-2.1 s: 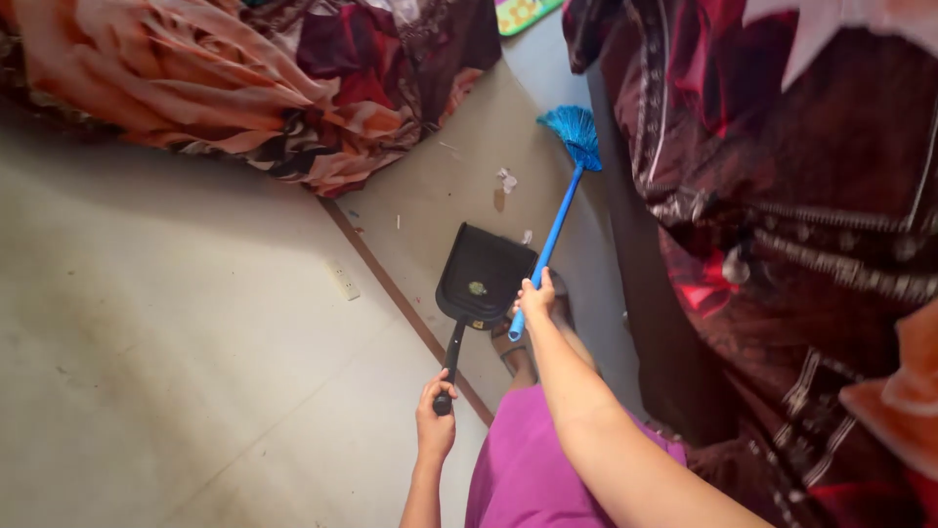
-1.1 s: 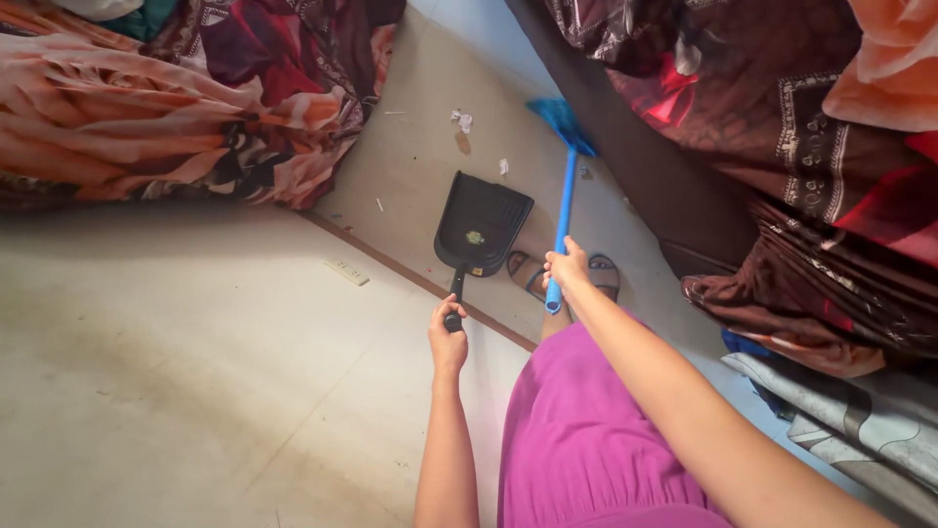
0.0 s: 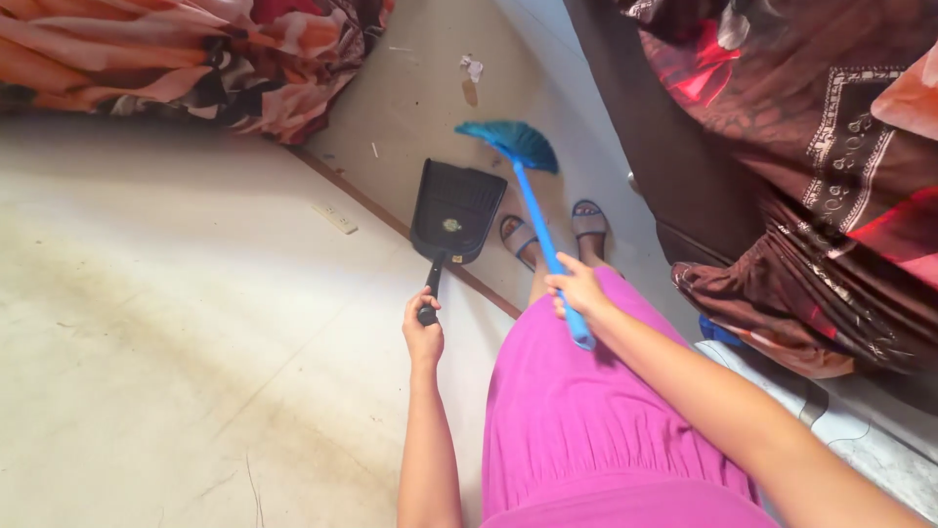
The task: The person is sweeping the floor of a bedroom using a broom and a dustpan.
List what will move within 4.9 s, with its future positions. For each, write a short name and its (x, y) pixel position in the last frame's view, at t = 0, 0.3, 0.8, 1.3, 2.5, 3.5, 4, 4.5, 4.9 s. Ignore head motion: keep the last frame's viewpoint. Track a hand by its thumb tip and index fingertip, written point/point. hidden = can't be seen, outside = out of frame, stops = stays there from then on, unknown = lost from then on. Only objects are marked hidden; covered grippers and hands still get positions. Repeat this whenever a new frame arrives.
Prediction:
blue broom: (531, 205) (584, 185) (555, 161) (498, 165) (442, 55) (384, 196) (369, 177) (453, 207) (509, 120)
black long-handled dustpan: (454, 220) (458, 209) (459, 217) (435, 214) (417, 248) (451, 299) (454, 298) (462, 299) (475, 308)
left hand: (430, 321)/(436, 306) (432, 316)/(438, 302) (428, 322)/(428, 306) (428, 316)/(429, 299) (483, 337)/(472, 330) (528, 369)/(519, 365) (519, 363)/(507, 354) (514, 352)/(501, 345) (529, 374)/(519, 369)
right hand: (548, 281)/(559, 252) (585, 269)/(601, 238) (592, 264)/(597, 221) (537, 239)/(530, 207) (527, 109)/(509, 72) (455, 194)/(433, 182) (432, 187)/(412, 171) (565, 189)/(527, 176) (566, 170)/(561, 140)

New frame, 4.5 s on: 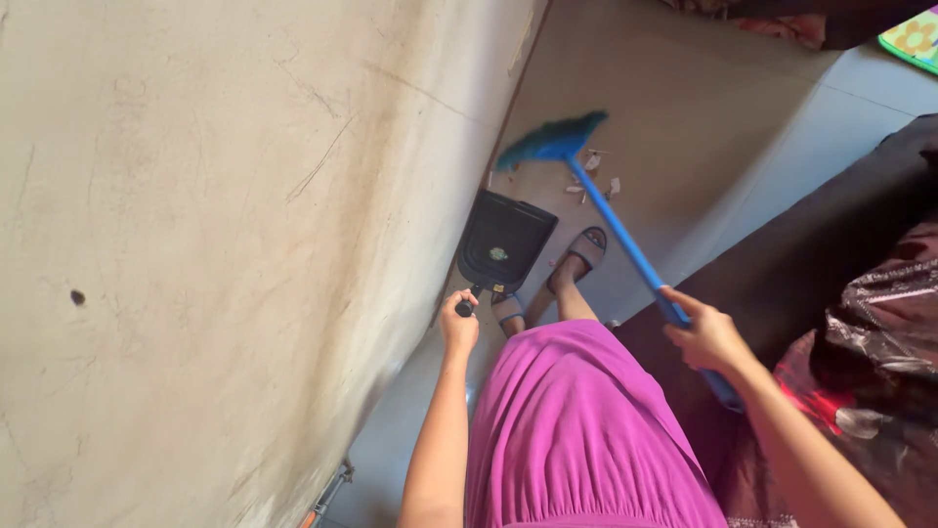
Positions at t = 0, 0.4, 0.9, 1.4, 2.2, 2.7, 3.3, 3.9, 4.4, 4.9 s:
blue broom: (608, 217) (708, 247) (561, 268) (632, 210) (616, 216) (554, 311) (527, 334) (540, 261) (610, 334) (533, 353)
black long-handled dustpan: (501, 248) (498, 265) (490, 277) (488, 269) (482, 263) (477, 286) (459, 327) (453, 335) (460, 343) (459, 348)
left hand: (469, 317)/(473, 303) (454, 339)/(456, 329) (455, 341)/(458, 330) (450, 350)/(452, 339) (441, 361)/(440, 351) (456, 347)/(459, 336) (448, 377)/(449, 365) (436, 391)/(435, 381) (431, 403)/(432, 396) (431, 397)/(435, 387)
right hand: (670, 331)/(665, 287) (671, 316)/(693, 298) (553, 334)/(570, 309) (648, 307)/(662, 265) (667, 317)/(664, 270) (635, 406)/(620, 363) (573, 394)/(563, 365) (572, 336)/(572, 304) (662, 447)/(661, 400) (552, 418)/(555, 388)

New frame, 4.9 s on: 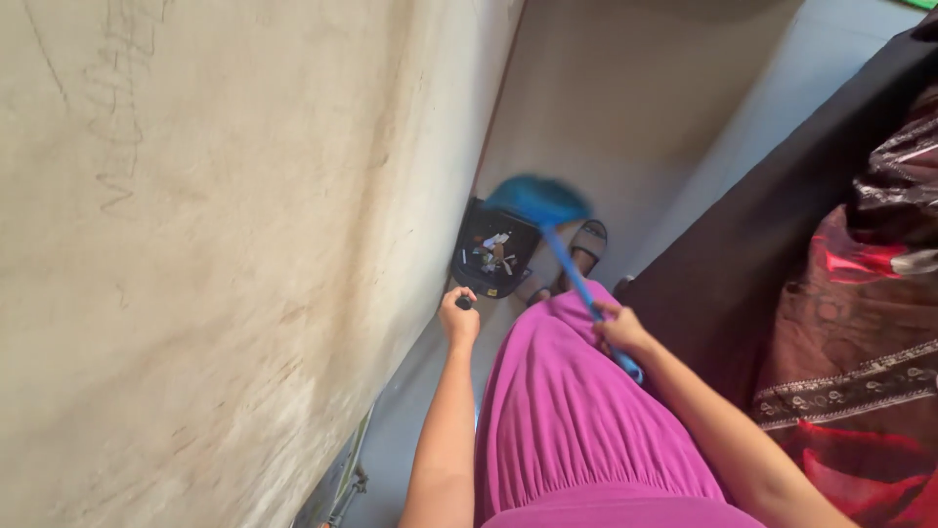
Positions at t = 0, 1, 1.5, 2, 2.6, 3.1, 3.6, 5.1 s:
blue broom: (567, 264) (582, 264) (539, 279) (587, 213) (738, 134) (680, 84) (825, 22) (632, 15)
black long-handled dustpan: (492, 255) (486, 262) (484, 269) (486, 274) (516, 212) (569, 114) (562, 92) (542, 86)
left hand: (467, 310)/(471, 298) (454, 327)/(456, 315) (462, 322)/(463, 306) (452, 334)/(452, 322) (471, 295)/(471, 277) (522, 219)/(524, 207) (524, 203)/(525, 190) (530, 195)/(531, 181)
right hand: (596, 325)/(593, 299) (655, 335)/(641, 298) (589, 331)/(578, 304) (617, 291)/(618, 259) (741, 221)/(758, 197) (681, 158)/(686, 137) (787, 102)/(795, 88) (695, 80)/(680, 55)

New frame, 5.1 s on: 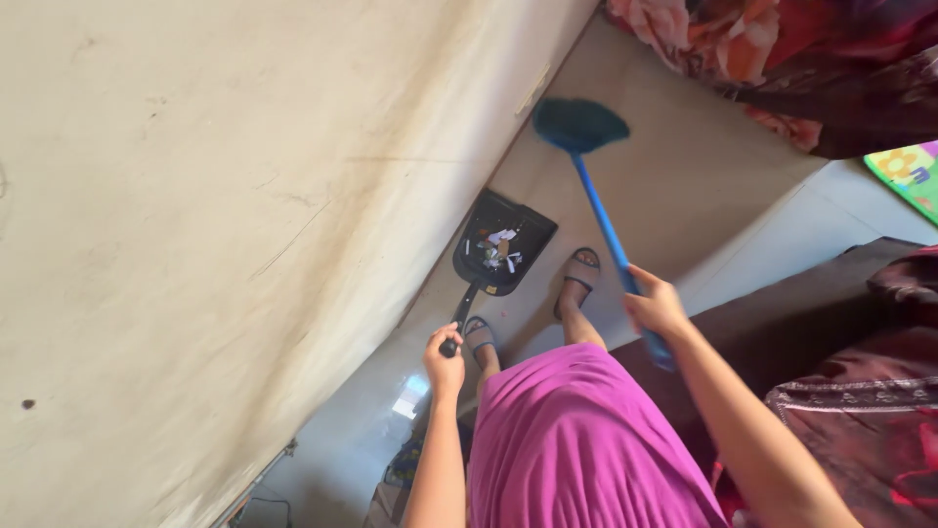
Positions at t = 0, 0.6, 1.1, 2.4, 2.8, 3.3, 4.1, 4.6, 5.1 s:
blue broom: (601, 213) (556, 270) (643, 215) (614, 249) (539, 341) (538, 319) (715, 297) (797, 329) (725, 278)
black long-handled dustpan: (500, 248) (499, 250) (496, 255) (474, 288) (476, 293) (475, 289) stops
left hand: (455, 348)/(457, 341) (464, 331)/(468, 318) (433, 371)/(433, 363) (410, 403)/(411, 387) (420, 379)/(423, 367) (432, 376)/(418, 370) (439, 324)/(422, 301) (703, 186)/(713, 181) (713, 255)/(716, 260)
right hand: (629, 302)/(630, 265) (586, 352)/(585, 318) (659, 311)/(667, 276) (656, 345)/(658, 301) (610, 414)/(595, 377) (574, 382)/(568, 351) (700, 378)/(713, 347) (721, 363)/(720, 352) (628, 284)/(617, 286)

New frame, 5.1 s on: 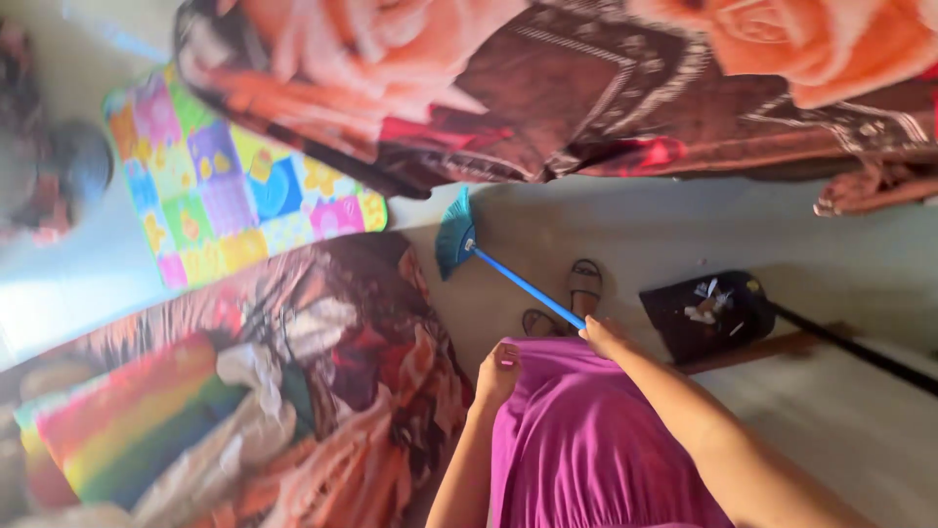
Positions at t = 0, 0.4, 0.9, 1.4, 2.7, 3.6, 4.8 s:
blue broom: (513, 279) (545, 245) (556, 245) (614, 220) (588, 226) (579, 226) (605, 232)
small pale child's shoe: hidden hidden hidden hidden (679, 246) (627, 231) (636, 265)
small green plastic toy: hidden hidden hidden hidden hidden (669, 243) (649, 261)
left hand: (518, 359)/(518, 348) (488, 319)/(493, 313) (556, 258)/(557, 253) (545, 271)/(549, 266) (648, 278)/(661, 260) (630, 263)/(638, 255) (628, 276)/(644, 260)
right hand: (580, 328)/(589, 326) (581, 334)/(593, 337) (578, 326)/(580, 335) (596, 289)/(597, 300) (561, 323)/(564, 321) (556, 324)/(558, 324) (578, 333)/(580, 336)

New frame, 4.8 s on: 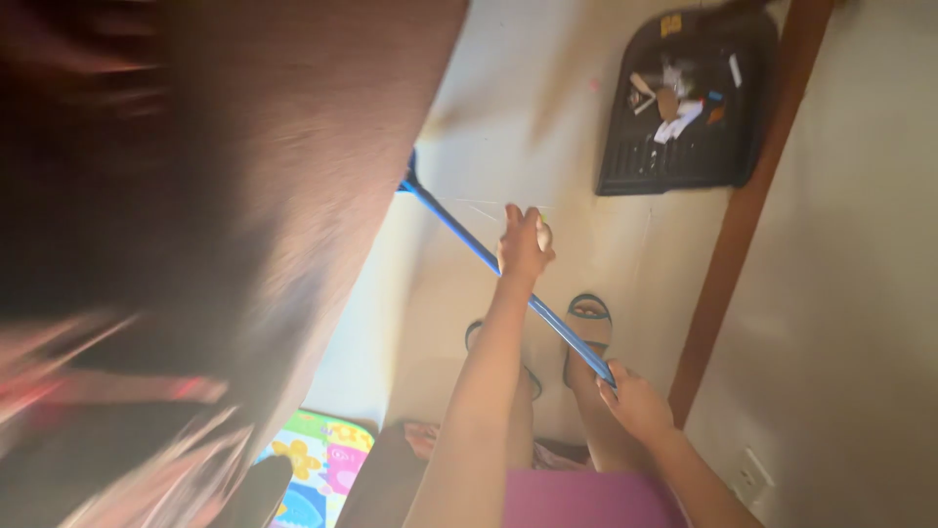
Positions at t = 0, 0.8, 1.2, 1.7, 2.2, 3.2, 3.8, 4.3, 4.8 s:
blue broom: (476, 246) outside outside outside outside (489, 200) (623, 252) (506, 491) (763, 313)
small pale child's shoe: (541, 235) outside outside outside hidden hidden hidden hidden hidden
small green plastic toy: (541, 220) outside hidden hidden hidden hidden hidden hidden hidden
left hand: (552, 256)/(538, 222) outside outside outside outside (623, 320)/(624, 288) (732, 437)/(710, 382) outside (505, 432)/(513, 401)
right hand: (600, 380)/(609, 372) outside outside outside outside (649, 322)/(630, 289) (767, 507)/(758, 456) outside (897, 394)/(881, 409)

